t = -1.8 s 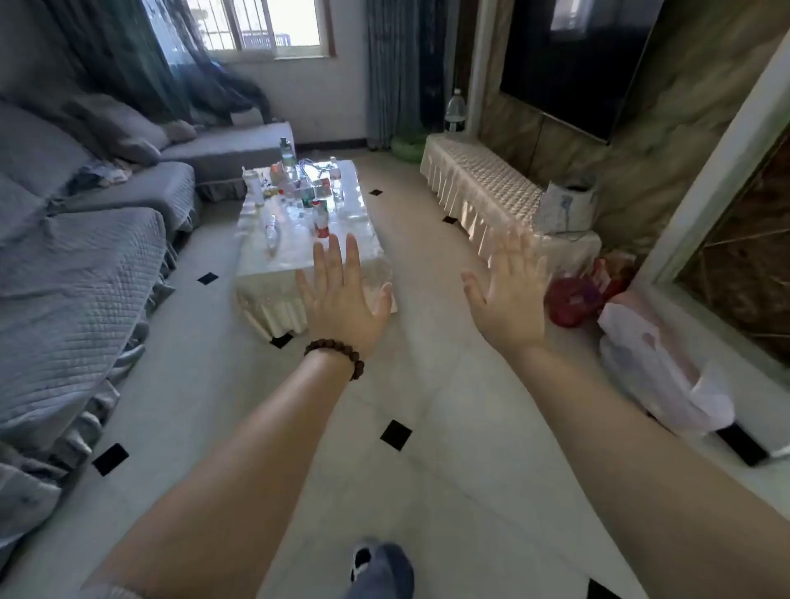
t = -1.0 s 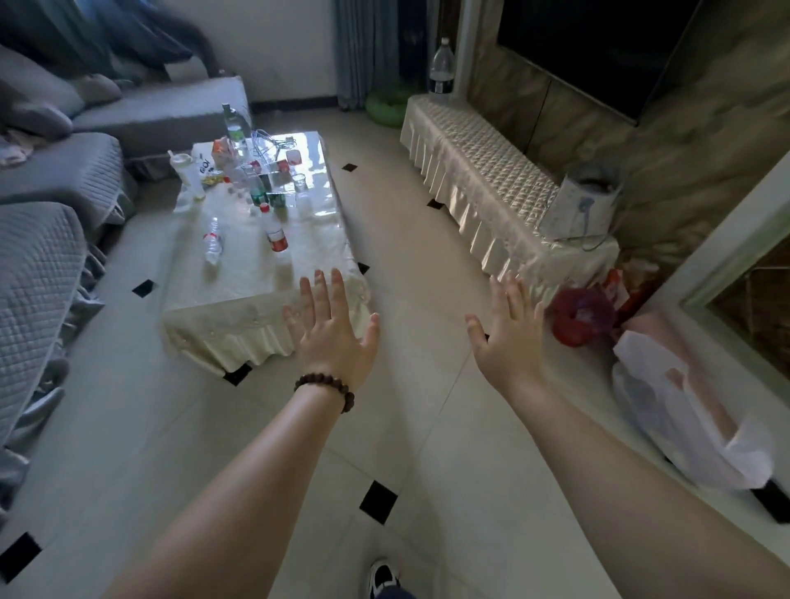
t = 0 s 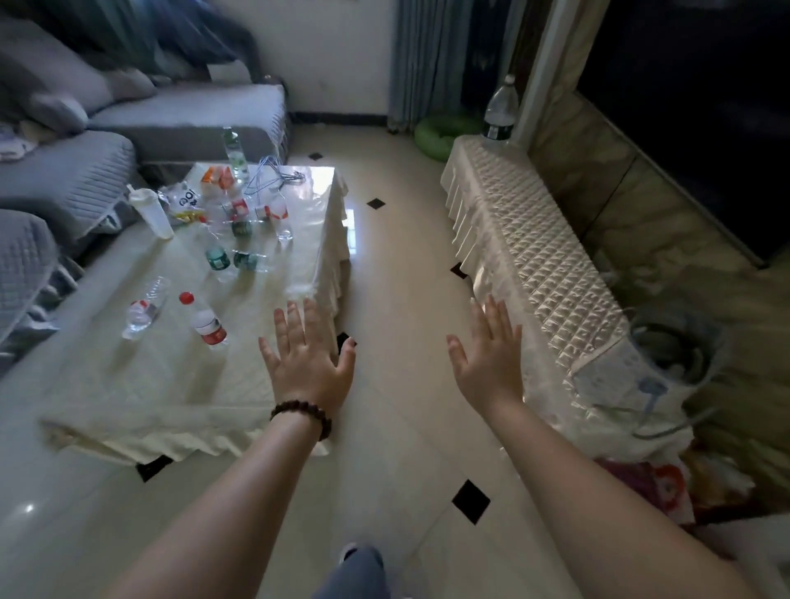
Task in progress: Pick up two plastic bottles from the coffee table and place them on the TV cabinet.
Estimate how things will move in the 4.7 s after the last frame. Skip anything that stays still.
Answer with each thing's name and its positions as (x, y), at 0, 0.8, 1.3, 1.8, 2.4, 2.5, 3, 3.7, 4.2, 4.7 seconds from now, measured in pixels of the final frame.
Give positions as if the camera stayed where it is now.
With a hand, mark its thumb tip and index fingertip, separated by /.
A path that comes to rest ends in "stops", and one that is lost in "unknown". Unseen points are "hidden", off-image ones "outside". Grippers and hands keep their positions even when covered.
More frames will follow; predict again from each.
small red-capped bottle: (205, 321) (205, 321) (205, 321) (205, 321) (203, 321) (204, 323) (193, 301) (179, 189) (258, 142) (355, 128)
small green-label bottle: (216, 254) (216, 254) (216, 254) (216, 254) (216, 254) (216, 254) (212, 250) (223, 163) (314, 133) (414, 135)
left hand: (345, 336)/(303, 296) (260, 223)/(218, 206) (204, 238)/(156, 237) (205, 248)/(167, 261) (202, 293)/(182, 322) (201, 296)/(185, 320) (194, 276)/(182, 290) (188, 168)/(166, 174) (271, 130)/(249, 125) (364, 119)/(350, 113)
right hand: (452, 335)/(473, 300) (324, 201)/(328, 182) (244, 194)/(238, 179) (215, 202)/(200, 194) (227, 234)/(217, 228) (224, 236)/(214, 226) (207, 244)/(201, 238) (216, 152)/(215, 145) (305, 121)/(312, 117) (406, 122)/(418, 123)

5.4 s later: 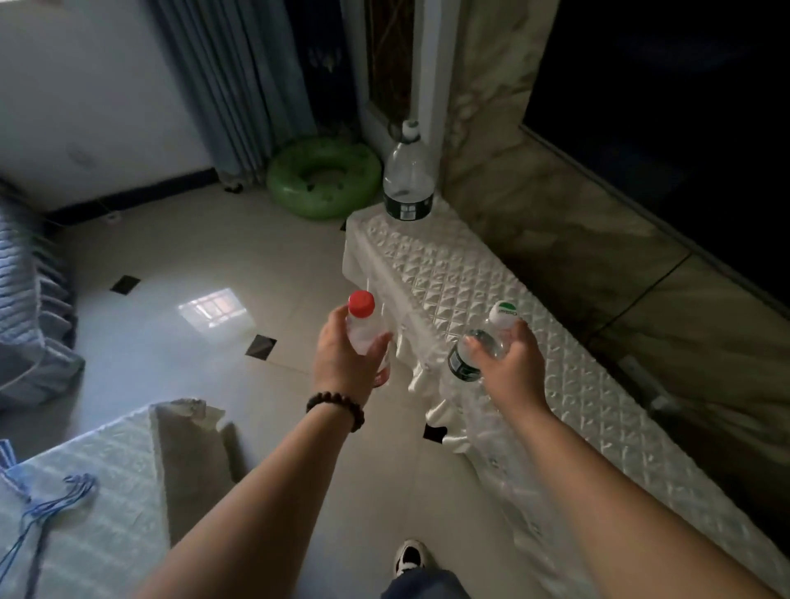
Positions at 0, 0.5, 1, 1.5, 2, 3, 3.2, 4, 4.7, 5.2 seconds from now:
small red-capped bottle: (364, 327) (399, 229) (411, 189) (441, 210) (448, 220) stops
small green-label bottle: (480, 345) (489, 267) (474, 220) (481, 225) (473, 228) stops
left hand: (389, 333)/(356, 306) (414, 223)/(394, 207) (420, 182)/(412, 170) (449, 206)/(445, 193) (454, 217)/(449, 203) (415, 159)/(406, 146) (387, 163)/(376, 151) (309, 271)/(273, 264) outside outside
right hand: (468, 335)/(489, 320) (479, 252)/(500, 248) (467, 202)/(488, 207) (474, 212)/(492, 217) (463, 219)/(483, 219) (449, 170)/(472, 163) (428, 167)/(449, 158) (356, 250)/(362, 228) (108, 549)/(90, 505) outside

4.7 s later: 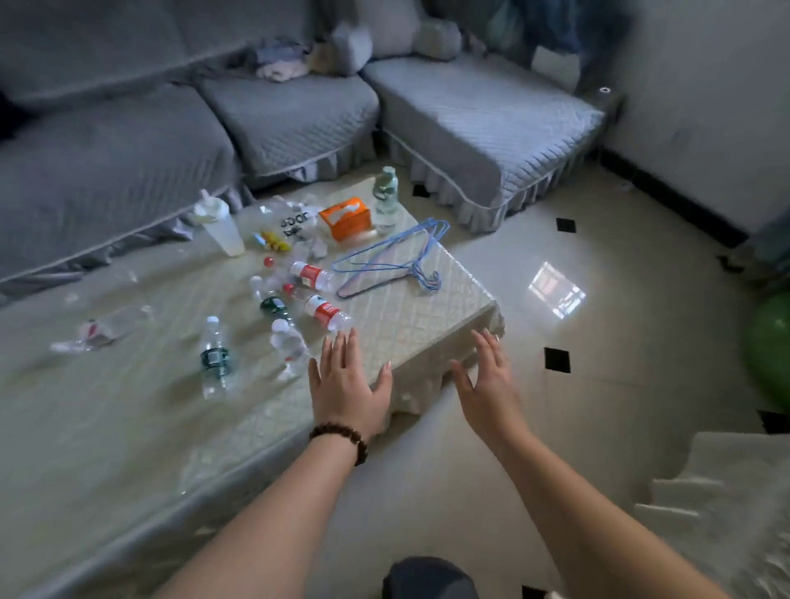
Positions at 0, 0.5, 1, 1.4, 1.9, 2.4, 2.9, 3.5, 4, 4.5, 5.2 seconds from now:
green-label bottle with white cap: (215, 358) (215, 358) (215, 358) (215, 358) (216, 342) (222, 348) (195, 304) (238, 304) (374, 419) (635, 562) outside
white-capped bottle with red and white label: (290, 347) (290, 347) (290, 347) (290, 347) (284, 327) (280, 325) (269, 301) (298, 330) (436, 562) outside outside
left hand: (385, 361)/(349, 327) (118, 414)/(73, 391) (155, 366)/(120, 348) (207, 341)/(178, 330) (222, 333)/(191, 328) (227, 338)/(202, 342) (199, 297)/(168, 287) (241, 313)/(221, 277) (376, 449)/(382, 383) outside/(669, 528) outside
right hand: (453, 361)/(473, 331) (214, 380)/(235, 342) (243, 342)/(273, 314) (267, 344)/(299, 314) (260, 320)/(280, 302) (255, 321)/(275, 303) (242, 291)/(268, 277) (265, 311)/(311, 301) (416, 530)/(471, 560) outside outside

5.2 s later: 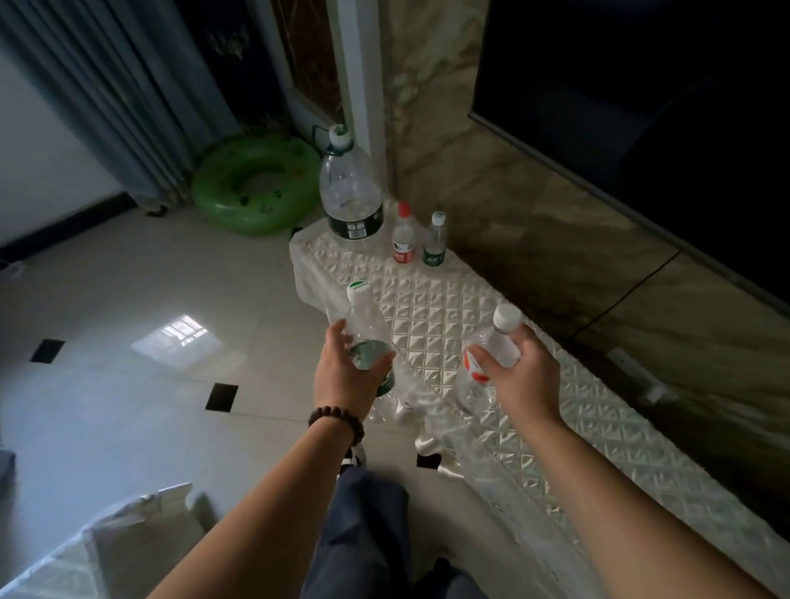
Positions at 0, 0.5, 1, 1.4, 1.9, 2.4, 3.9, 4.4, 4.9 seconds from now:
green-label bottle with white cap: (368, 346) (333, 256) (354, 246) (362, 248) stops
white-capped bottle with red and white label: (486, 358) (416, 276) (406, 253) stops
left hand: (394, 352)/(347, 318) (347, 266)/(320, 241) (365, 254)/(347, 236) (372, 255)/(353, 235) (371, 248)/(341, 228) (318, 208)/(292, 192) outside unknown
right hand: (469, 346)/(497, 325) (396, 262)/(425, 252) (389, 248)/(412, 237) (385, 251)/(404, 240) (385, 249)/(408, 233) (364, 204)/(380, 188) outside outside outside

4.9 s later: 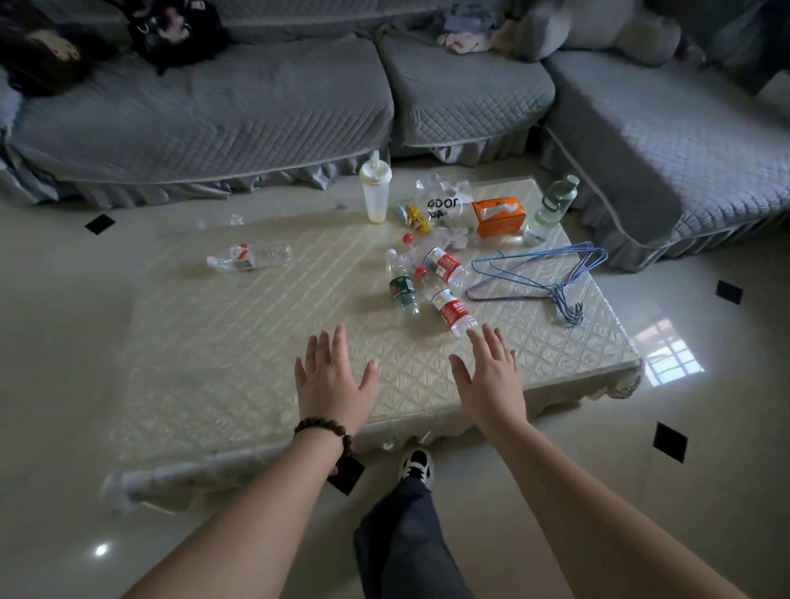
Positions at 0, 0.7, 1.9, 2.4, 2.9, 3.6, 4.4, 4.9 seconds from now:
green-label bottle with white cap: (401, 285) (401, 285) (400, 249) (435, 215) (560, 336) outside outside outside
red-capped bottle with red label: (447, 305) (447, 305) (448, 260) (508, 236) (625, 414) outside outside outside
left hand: (372, 356)/(335, 321) (406, 272)/(378, 260) (414, 252)/(387, 240) (450, 233)/(422, 201) (570, 366)/(558, 314) outside outside outside
right hand: (454, 353)/(472, 324) (444, 277)/(460, 264) (438, 264)/(459, 252) (491, 239)/(524, 230) (604, 399)/(662, 424) outside outside outside

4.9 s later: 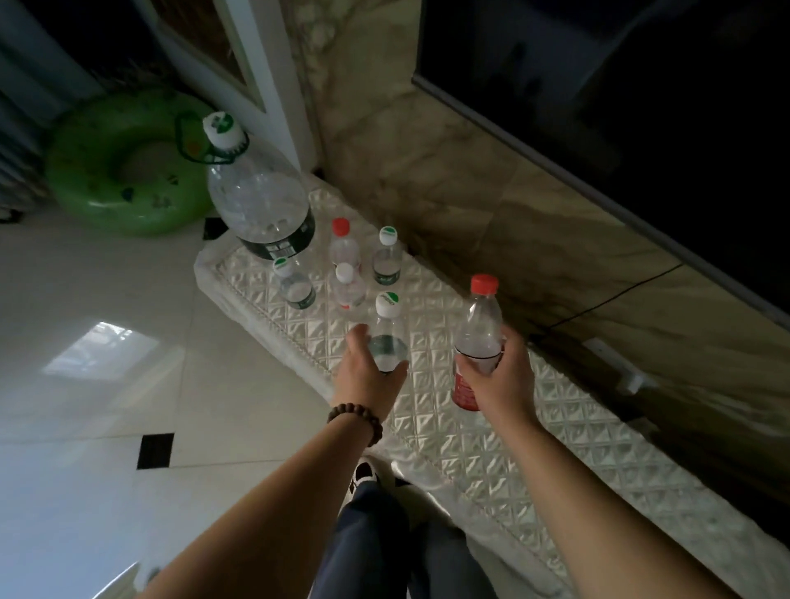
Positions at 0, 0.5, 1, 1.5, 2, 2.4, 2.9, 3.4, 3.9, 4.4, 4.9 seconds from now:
green-label bottle with white cap: (388, 337) (402, 306) (404, 302) (400, 305) (400, 305) (400, 305) (400, 305) hidden hidden hidden hidden
red-capped bottle with red label: (478, 343) (460, 308) (447, 316) (447, 319) (447, 319) (447, 319) (447, 319) hidden hidden hidden hidden
left hand: (407, 360)/(367, 325) (413, 319)/(390, 293) (416, 317)/(388, 294) (421, 315)/(382, 287) (399, 397)/(336, 367) (288, 593)/outside outside unknown
right hand: (454, 355)/(491, 324) (441, 319)/(471, 295) (430, 328)/(460, 299) (442, 321)/(482, 285) (462, 378)/(490, 312) (332, 535)/(331, 441) outside outside unknown

